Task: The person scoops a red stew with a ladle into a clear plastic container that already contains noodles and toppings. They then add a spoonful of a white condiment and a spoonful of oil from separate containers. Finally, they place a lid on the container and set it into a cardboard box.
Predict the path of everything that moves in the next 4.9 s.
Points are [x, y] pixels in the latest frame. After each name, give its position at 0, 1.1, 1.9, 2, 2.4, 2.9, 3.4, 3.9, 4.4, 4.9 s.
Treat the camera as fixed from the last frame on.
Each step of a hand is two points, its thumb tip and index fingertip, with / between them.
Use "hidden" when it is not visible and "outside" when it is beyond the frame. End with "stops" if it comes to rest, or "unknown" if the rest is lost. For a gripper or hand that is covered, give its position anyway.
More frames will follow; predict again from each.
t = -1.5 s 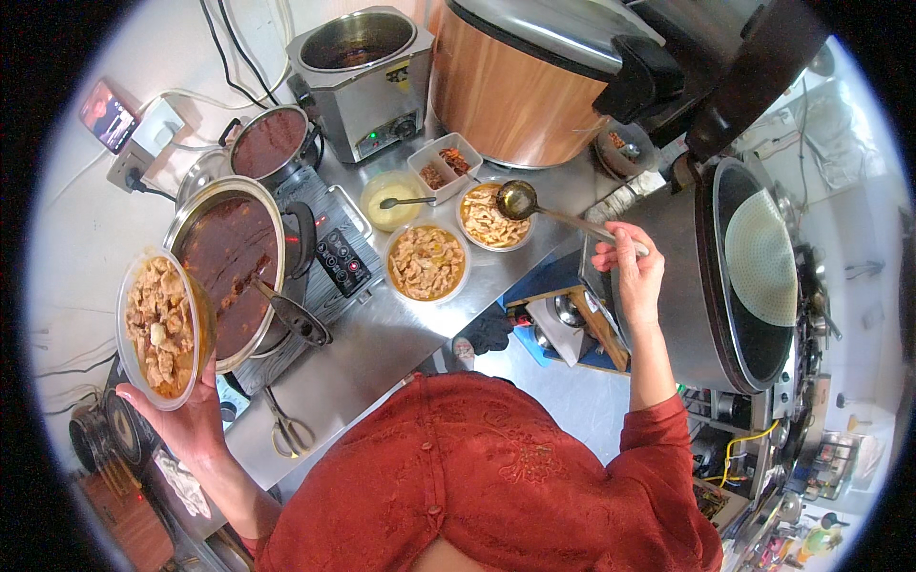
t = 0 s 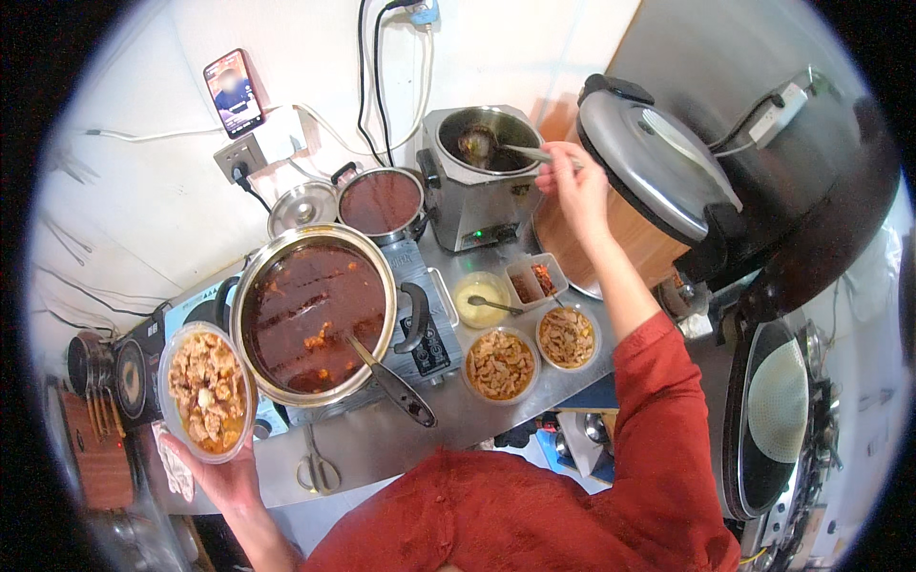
steel ladle: [507, 147] [546, 286] [563, 387] [561, 378] [550, 177] [488, 169] [478, 173] hidden hidden hidden
clear plastic bowl of chunky meat stew: [206, 390] [207, 403] [217, 394] [215, 394] [209, 433] [304, 502] [398, 454] [405, 431] [393, 431] [393, 431]
left hand: [162, 433]/[188, 395] [155, 446]/[185, 399] [160, 431]/[195, 384] [160, 431]/[194, 386] [168, 475]/[190, 433] [261, 539]/[279, 498] [352, 466]/[376, 443] [365, 436]/[383, 434] unknown
right hand: [556, 151]/[543, 150] [656, 278]/[632, 278] [635, 395]/[620, 391] [652, 379]/[633, 376] [652, 192]/[630, 186] [509, 177]/[508, 159] [446, 425]/[436, 415] [440, 411]/[428, 406] [317, 530]/[325, 536] outside

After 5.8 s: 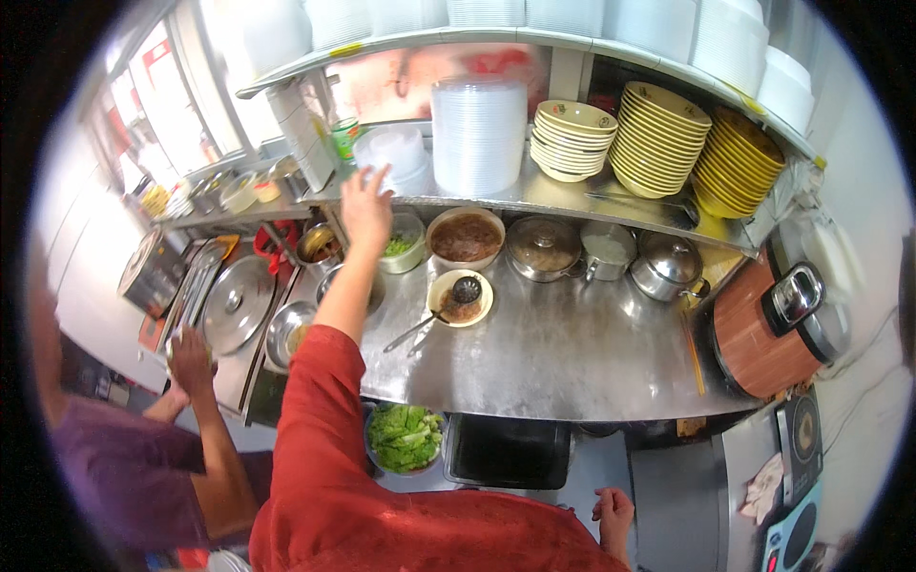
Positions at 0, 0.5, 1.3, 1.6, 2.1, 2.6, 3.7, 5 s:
small clear plastic lid: [389, 149] [396, 140] [617, 442] [669, 528] outside outside outside hidden
left hand: [390, 196]/[392, 168] [382, 151]/[371, 134] [467, 207]/[464, 198] [652, 500]/[661, 488] outside outside outside unknown
right hand: [607, 490]/[597, 493] [570, 496]/[563, 496] [600, 509]/[595, 504] outside/[679, 558] outside unknown

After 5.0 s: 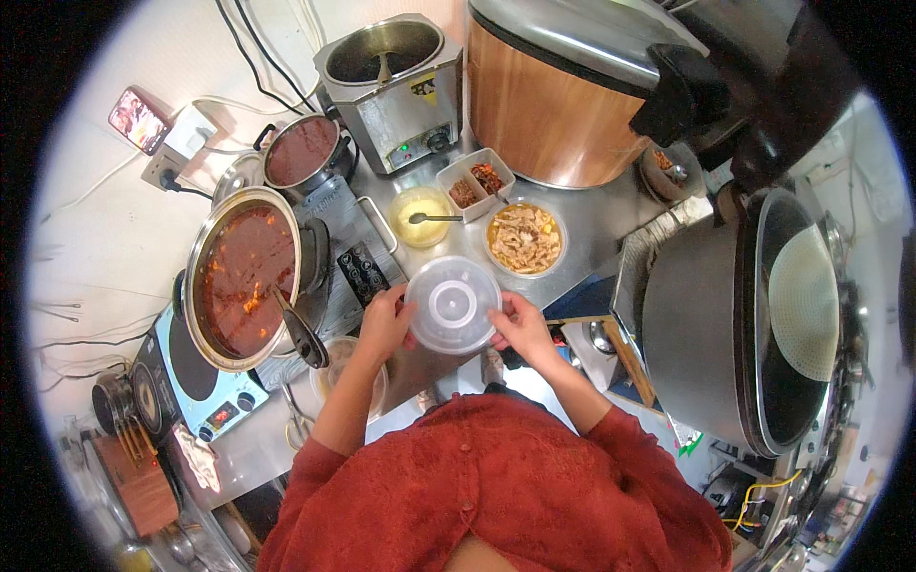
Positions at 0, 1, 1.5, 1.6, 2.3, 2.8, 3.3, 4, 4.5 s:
small clear plastic lid: [452, 303] [452, 306] [450, 305] [449, 306] [495, 277] [521, 237] [520, 236] [600, 226] [600, 226]
small metal condiment spoon: [497, 194] [497, 194] [491, 183] [486, 177] stops
left hand: [410, 303]/[410, 285] [412, 303]/[408, 295] [409, 302]/[403, 294] [408, 300]/[401, 292] [448, 266]/[439, 255] [482, 223]/[478, 218] [477, 219]/[474, 209] [482, 232]/[481, 213] [532, 235]/[522, 202]
right hand: [489, 311]/[490, 298] [486, 308]/[492, 292] [504, 203]/[506, 201] [496, 194]/[500, 194] [533, 280]/[539, 271] [557, 242]/[561, 238] [553, 242]/[552, 234] [599, 269]/[590, 269] [569, 246]/[575, 230]

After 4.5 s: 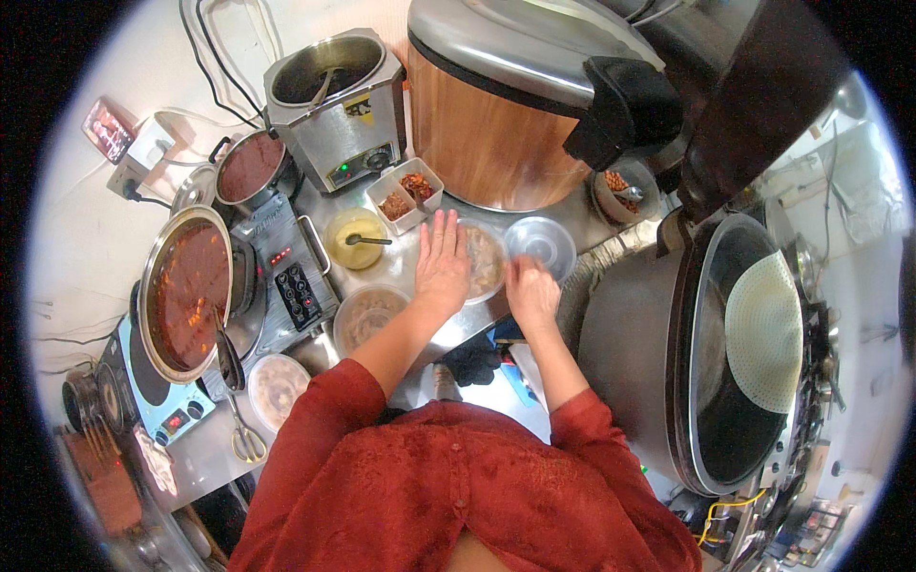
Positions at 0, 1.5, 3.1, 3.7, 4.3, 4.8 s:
clear plastic bowl of chunky meat stew: [279, 392] [279, 392] [283, 398] [320, 364] [367, 323] [367, 324]
clear plastic bowl of pale meat strips: [475, 260] [475, 260] [475, 260] [475, 260] [469, 255] [471, 294]
round clear plastic lid: [279, 390] [279, 390] [283, 396] [320, 361] [367, 322] [367, 323]
round clear plastic lid: [475, 259] [475, 259] [475, 259] [475, 259] [471, 252] [471, 290]
left hand: [467, 260]/[458, 226] [385, 350]/[354, 317] [297, 419]/[288, 392] [319, 401]/[312, 363] [353, 371]/[345, 344] [356, 336]/[375, 332]
right hand: [506, 272]/[513, 255] [377, 324]/[358, 294] [359, 354]/[348, 302] [455, 306]/[460, 314] [490, 261]/[483, 263] [488, 306]/[481, 297]

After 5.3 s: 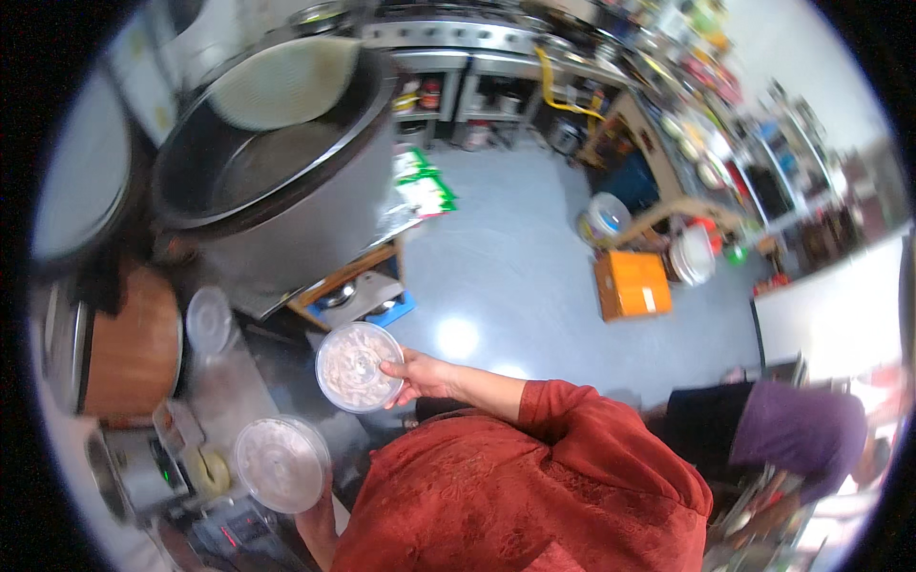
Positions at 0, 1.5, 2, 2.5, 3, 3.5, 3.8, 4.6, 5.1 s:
clear plastic bowl of chunky meat stew: [279, 465] [693, 162] [698, 155] stops
clear plastic bowl of sliced meat stew: [303, 452] [685, 176] [690, 167] stops
clear plastic bowl of pale meat strips: [359, 366] [721, 258] [717, 250] [699, 284] [689, 309] [689, 309] [692, 304] [632, 273] [644, 263]
round clear plastic lid: [278, 465] [698, 161] [705, 154] stops
round clear plastic lid: [359, 366] [721, 258] [717, 250] [699, 284] [690, 310] [689, 309] [693, 305] [632, 273] [644, 263]
orange-taped foam box lid: [638, 283] [638, 283] [638, 283] [638, 283] [621, 292] [644, 279] [673, 262] [681, 262] [685, 264]
left hand: [292, 476]/[290, 454] [668, 176]/[665, 177] [664, 167]/[663, 172] [608, 276]/[594, 285] [587, 276]/[582, 283] [615, 267]/[607, 268] [662, 245]/[659, 253] [684, 227]/[693, 225] [681, 231]/[692, 226]
right hand: [380, 360]/[371, 353] [718, 272]/[709, 276] [715, 263]/[707, 267] [699, 293]/[688, 300] [691, 319]/[680, 323] [690, 320]/[681, 325] [694, 316]/[683, 323] [630, 279]/[627, 282] [642, 268]/[639, 267]

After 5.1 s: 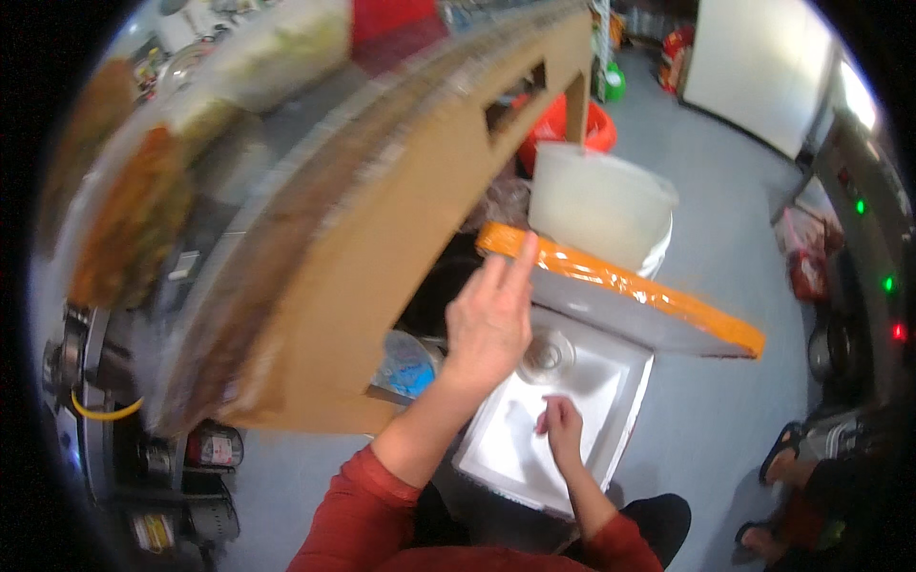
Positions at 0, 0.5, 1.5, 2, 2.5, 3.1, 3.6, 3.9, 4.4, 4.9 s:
clear plastic bowl of chunky meat stew: [106, 161] [106, 161] [532, 402] [595, 423] [598, 385] stops
clear plastic bowl of sliced meat stew: [141, 230] [141, 230] [141, 230] [141, 230] [141, 230] [141, 230] [140, 234] [159, 206] [627, 470] [533, 432]
round clear plastic lid: [83, 129] [83, 129] [533, 401] [596, 424] [599, 384] stops
round clear plastic lid: hidden [134, 174] [134, 174] [134, 174] [134, 174] [134, 174] [157, 168] [183, 129] [621, 481] [533, 430]
orange-taped foam box lid: [623, 296] [639, 290] [630, 283] [622, 284] [613, 278] [632, 281] [650, 284] [644, 283] [628, 277] [623, 278]
left hand: [521, 287]/[531, 236] [530, 300]/[540, 234] [534, 274]/[542, 213] [534, 264]/[535, 212] [519, 265]/[526, 212] [529, 281]/[533, 214] [547, 269]/[544, 216] [548, 275]/[545, 215] [535, 267]/[533, 209] [527, 264]/[529, 210]

